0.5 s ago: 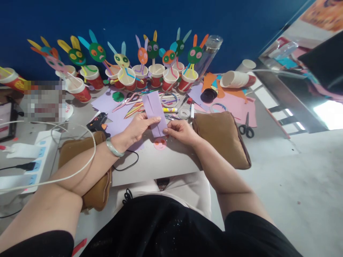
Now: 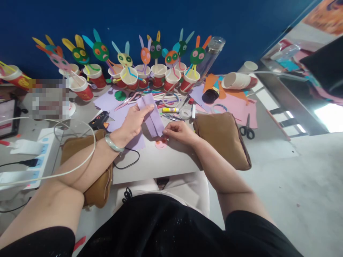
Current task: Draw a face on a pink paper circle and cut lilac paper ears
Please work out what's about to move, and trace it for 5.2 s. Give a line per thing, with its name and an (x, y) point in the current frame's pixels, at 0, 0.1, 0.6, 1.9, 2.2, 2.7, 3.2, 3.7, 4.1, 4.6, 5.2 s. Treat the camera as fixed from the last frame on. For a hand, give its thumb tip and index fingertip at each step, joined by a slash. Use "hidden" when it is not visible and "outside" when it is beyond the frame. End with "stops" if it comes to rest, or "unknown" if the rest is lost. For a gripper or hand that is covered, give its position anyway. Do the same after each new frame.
lilac paper strip: (151, 116) (152, 114) (152, 107) (153, 105) (150, 104) (147, 102) (147, 102) (146, 103) (146, 102) (150, 103) (151, 107)
black-handled scissors: (248, 128) (248, 128) (248, 128) hidden (265, 140) (179, 154) (152, 153) (152, 152) (153, 152) (162, 146) (164, 145)
left hand: (156, 104)/(153, 105) (157, 104)/(154, 106) (162, 116)/(160, 115) (159, 113)/(159, 110) (158, 111)/(159, 107) (155, 105)/(154, 106) (155, 104)/(156, 106) (155, 105)/(156, 105) (155, 105)/(156, 105) (158, 109)/(162, 109) (165, 122)/(164, 117)
right hand: (161, 132)/(164, 134) (162, 130)/(167, 135) (167, 123)/(170, 125) unknown

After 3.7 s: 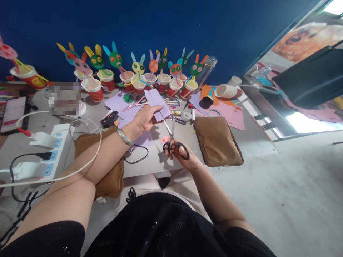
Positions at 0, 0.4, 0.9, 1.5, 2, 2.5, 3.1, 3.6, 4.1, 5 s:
lilac paper strip: (158, 104) (157, 104) (161, 104) (163, 107) (164, 108) (164, 108) (164, 108) (164, 108) (166, 111) (167, 114)
black-handled scissors: (173, 140) (173, 140) (180, 135) (182, 134) (185, 135) (185, 136) (185, 135) (186, 136) (185, 140) (189, 138)
left hand: (165, 106)/(166, 106) (165, 106)/(166, 106) (168, 110)/(171, 110) (176, 119)/(173, 116) (177, 121)/(175, 117) (178, 122)/(174, 119) (178, 122)/(172, 122) (178, 124)/(171, 124) (175, 114)/(171, 113) (177, 118)/(172, 118)
right hand: (181, 147)/(169, 147) (180, 147)/(171, 149) (188, 141)/(175, 144) (191, 139)/(175, 145) (193, 139)/(179, 147) (192, 141)/(180, 149) (195, 138)/(178, 148) (194, 140)/(181, 151) (191, 146)/(184, 155) (195, 143)/(184, 152)

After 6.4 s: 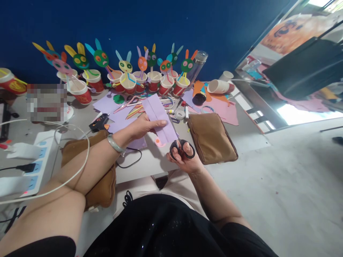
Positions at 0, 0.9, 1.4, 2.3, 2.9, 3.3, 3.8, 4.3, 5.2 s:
lilac paper strip: (160, 119) (161, 120) (162, 122) (163, 126) (163, 128) (164, 130) (164, 131) (163, 130) (164, 134)
thin lilac paper sliver: hidden hidden hidden hidden hidden hidden (188, 139) (191, 141) (173, 140)
left hand: (169, 122)/(165, 121) (171, 125)/(167, 124) (166, 118)/(161, 115) (168, 120)/(163, 120) (170, 123)/(164, 121) (171, 126)/(165, 123) (172, 127)/(166, 125) (173, 129)/(167, 128) (174, 133)/(168, 132)

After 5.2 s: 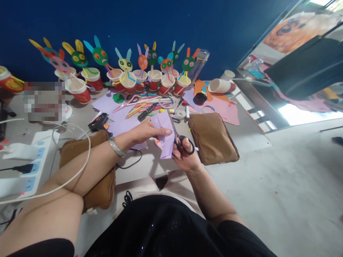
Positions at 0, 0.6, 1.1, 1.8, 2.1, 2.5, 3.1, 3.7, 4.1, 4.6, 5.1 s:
lilac paper strip: (165, 134) (156, 114) (151, 107) (157, 117) (158, 119) (179, 105) (226, 87) (153, 105) (160, 128) (158, 138) (156, 140)
black-handled scissors: (178, 136) (200, 114) (180, 137) (179, 126) (179, 120) (202, 109) (230, 96) (169, 102) (179, 101) (174, 117) (168, 122)
thin lilac paper sliver: (174, 141) (163, 140) (163, 140) (232, 144) (262, 145) stops
left hand: (175, 134)/(169, 133) (159, 107)/(154, 108) (152, 101)/(147, 102) (163, 111)/(156, 110) (167, 115)/(160, 113) (162, 109)/(158, 111) (161, 118)/(162, 116) (158, 106)/(154, 112) (160, 122)/(154, 127) (159, 133)/(154, 136) (160, 133)/(157, 137)
right hand: (185, 136)/(176, 147) (193, 116)/(193, 124) (178, 143)/(182, 141) unknown

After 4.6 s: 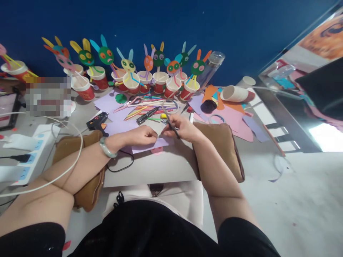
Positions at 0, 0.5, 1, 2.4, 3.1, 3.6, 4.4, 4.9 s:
lilac paper strip: (151, 145) (149, 147) (160, 136) (156, 140) (156, 114) (162, 123) (159, 113) (158, 117)
black-handled scissors: (171, 125) (165, 129) (179, 118) (169, 127) (180, 110) (183, 113) (175, 117) (171, 119)
left hand: (154, 140)/(148, 142) (154, 140)/(150, 144) (151, 135)/(148, 141) (156, 136)/(153, 140) (153, 113)/(151, 116) (160, 122)/(156, 126) (163, 126)/(159, 124) (160, 123)/(154, 124)
right hand: (162, 139)/(170, 127) (157, 143)/(166, 132) (170, 132)/(178, 123) (163, 135)/(171, 128) (168, 116)/(179, 115) (165, 117)/(175, 115) (158, 125)/(171, 121) (155, 127)/(168, 123)

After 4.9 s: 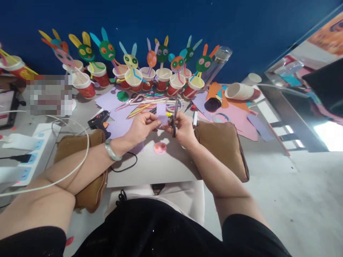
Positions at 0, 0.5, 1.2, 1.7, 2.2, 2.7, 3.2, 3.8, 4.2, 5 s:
lilac paper strip: (162, 116) (168, 120) (170, 120) (167, 122) (168, 123) (154, 101) (159, 107) (158, 115) (159, 115) (163, 121)
black-handled scissors: (175, 118) (183, 111) (188, 110) (186, 113) (186, 112) (175, 114) (167, 129) (166, 130) (166, 131) (166, 136)
left hand: (164, 122)/(158, 123) (167, 129)/(161, 127) (167, 129)/(160, 133) (167, 127)/(158, 128) (168, 130)/(161, 126) (158, 107)/(150, 109) (158, 113)/(154, 112) (157, 118)/(158, 117) (158, 102)/(164, 123) (159, 136)/(162, 136)
right hand: (159, 127)/(172, 123) (166, 117)/(178, 117) (169, 117)/(181, 115) (166, 120)/(179, 117) (167, 118)/(180, 117) (172, 121)/(181, 118) (173, 132)/(171, 125) (170, 133)/(167, 127) (170, 134)/(171, 130) (162, 124)/(163, 131)

